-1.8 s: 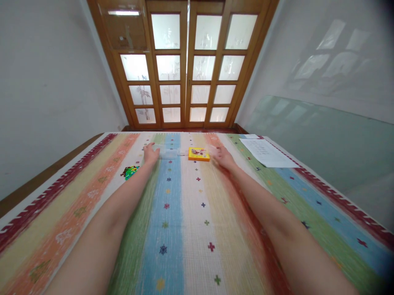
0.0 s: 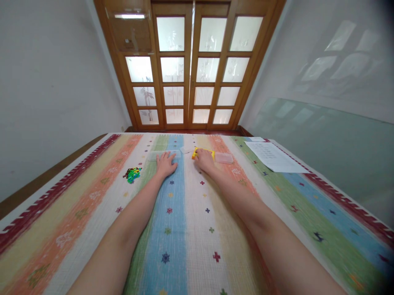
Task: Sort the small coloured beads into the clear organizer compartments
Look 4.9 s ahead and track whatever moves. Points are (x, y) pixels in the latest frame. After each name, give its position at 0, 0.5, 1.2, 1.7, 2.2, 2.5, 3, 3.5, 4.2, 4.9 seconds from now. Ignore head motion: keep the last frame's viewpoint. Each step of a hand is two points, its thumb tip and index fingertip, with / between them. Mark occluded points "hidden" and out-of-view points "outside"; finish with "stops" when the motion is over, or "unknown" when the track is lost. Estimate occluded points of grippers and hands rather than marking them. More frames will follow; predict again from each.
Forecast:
left hand: (176, 163)/(176, 155) (172, 162)/(171, 155) (170, 161)/(172, 156) (164, 160)/(163, 154) (169, 161)/(169, 154) (171, 162)/(169, 155) (171, 163)/(168, 155) (171, 163)/(169, 155) (171, 164)/(169, 155) (168, 161)/(165, 152)
right hand: (197, 156)/(196, 154) (185, 155)/(185, 151) (186, 164)/(185, 158) (187, 165)/(187, 157) (202, 156)/(203, 151) (204, 156)/(202, 153) (203, 159)/(199, 153) (204, 160)/(197, 154) (203, 159)/(198, 154) (228, 154)/(227, 152)

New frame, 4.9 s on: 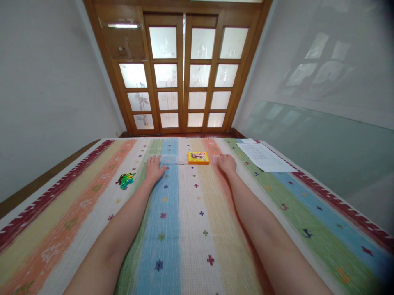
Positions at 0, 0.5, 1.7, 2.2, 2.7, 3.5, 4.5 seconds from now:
pile of coloured beads: (125, 180) (125, 180) (162, 177) (192, 177) stops
clear hinged plastic box: (217, 159) (214, 160) (214, 159) (214, 160) (216, 159) (216, 159) (209, 150)
left hand: (163, 165)/(160, 156) (157, 164)/(154, 157) (167, 177)/(167, 170) (195, 179)/(198, 177) (195, 181)/(197, 174) stops
right hand: (221, 156)/(221, 154) (219, 158)/(217, 155) (219, 156)/(218, 155) (219, 156)/(218, 156) (210, 158)/(208, 155) (204, 162)/(200, 157) (213, 158)/(211, 155)

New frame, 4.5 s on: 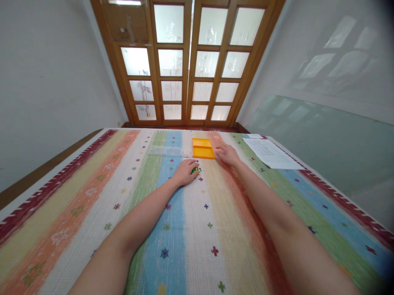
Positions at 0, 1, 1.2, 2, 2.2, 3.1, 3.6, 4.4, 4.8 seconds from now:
clear hinged plastic box: (215, 143) (195, 160) (199, 161) (201, 158) (201, 161) (224, 152) (222, 151) stops
left hand: (199, 172)/(200, 166) (196, 163)/(192, 149) (199, 166)/(194, 150) (195, 166)/(191, 148) (196, 168)/(193, 148) (184, 160)/(186, 154) (185, 160)/(187, 155) stops
right hand: (217, 152)/(215, 149) (198, 164)/(193, 157) (203, 157)/(199, 156) (209, 150)/(206, 152) (210, 150)/(207, 156) (232, 147)/(231, 149) (233, 149)/(233, 148) (221, 155)/(219, 153) (220, 154)/(219, 150)

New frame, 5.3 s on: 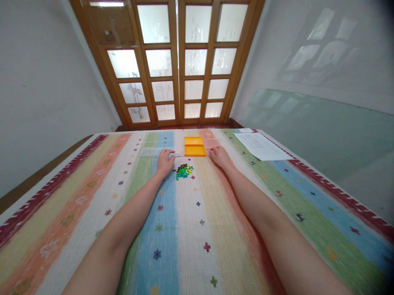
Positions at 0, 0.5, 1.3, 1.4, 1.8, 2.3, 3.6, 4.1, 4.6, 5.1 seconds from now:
small clear plastic box: (179, 152) (179, 151) (184, 157) (185, 157) (187, 156) (189, 154) (187, 152) (188, 152) (180, 149) (180, 147)
left hand: (173, 156)/(175, 153) (176, 158)/(177, 148) (181, 158)/(182, 149) (184, 158)/(185, 149) (189, 155)/(184, 149) (188, 158)/(185, 148) (183, 154)/(181, 150) (185, 159)/(187, 159) (178, 154)/(179, 155) (182, 156)/(185, 153)
right hand: (211, 151)/(210, 150) (211, 149)/(210, 150) (194, 156)/(192, 155) (191, 158)/(189, 157) (192, 158)/(189, 157) (197, 154)/(192, 150) (192, 160)/(189, 159) (192, 160)/(190, 160) (211, 153)/(208, 152) (208, 156)/(204, 153)

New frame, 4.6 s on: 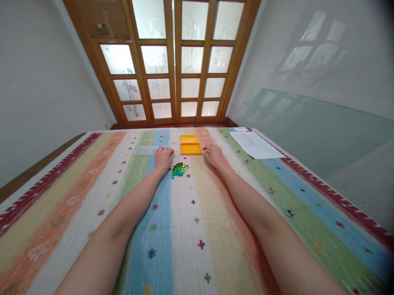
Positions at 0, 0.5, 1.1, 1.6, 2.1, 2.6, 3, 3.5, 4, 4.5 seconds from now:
clear rectangular plastic box: (159, 151) (159, 151) (159, 151) (159, 151) (159, 151) (159, 151) (159, 151) (163, 149) (162, 151) (173, 157)
left hand: (173, 153)/(175, 154) (178, 155)/(181, 152) (182, 155)/(185, 154) (182, 155)/(184, 155) (182, 155)/(183, 155) (180, 155)/(184, 149) (179, 155)/(184, 146) (165, 152)/(168, 143) (161, 158)/(161, 147) (178, 163)/(175, 152)
right hand: (207, 152)/(203, 151) (203, 155)/(200, 153) (204, 155)/(200, 155) (203, 155)/(200, 155) (204, 153)/(200, 150) (202, 154)/(200, 154) (202, 155)/(200, 155) (203, 155)/(200, 152) (202, 152)/(199, 150) (179, 163)/(177, 161)

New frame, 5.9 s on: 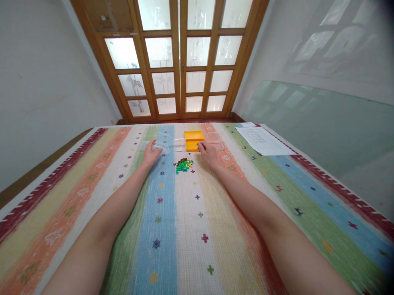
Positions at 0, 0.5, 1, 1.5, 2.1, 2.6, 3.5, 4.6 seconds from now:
left hand: (161, 149)/(156, 139) (161, 151)/(160, 147) (167, 154)/(168, 154) (168, 155)/(170, 151) stops
right hand: (200, 145)/(197, 147) (196, 147)/(194, 150) (195, 148)/(194, 151) (194, 151)/(192, 153) (193, 151)/(192, 154) (193, 151)/(192, 154) (202, 149)/(200, 147) (211, 149)/(209, 146)

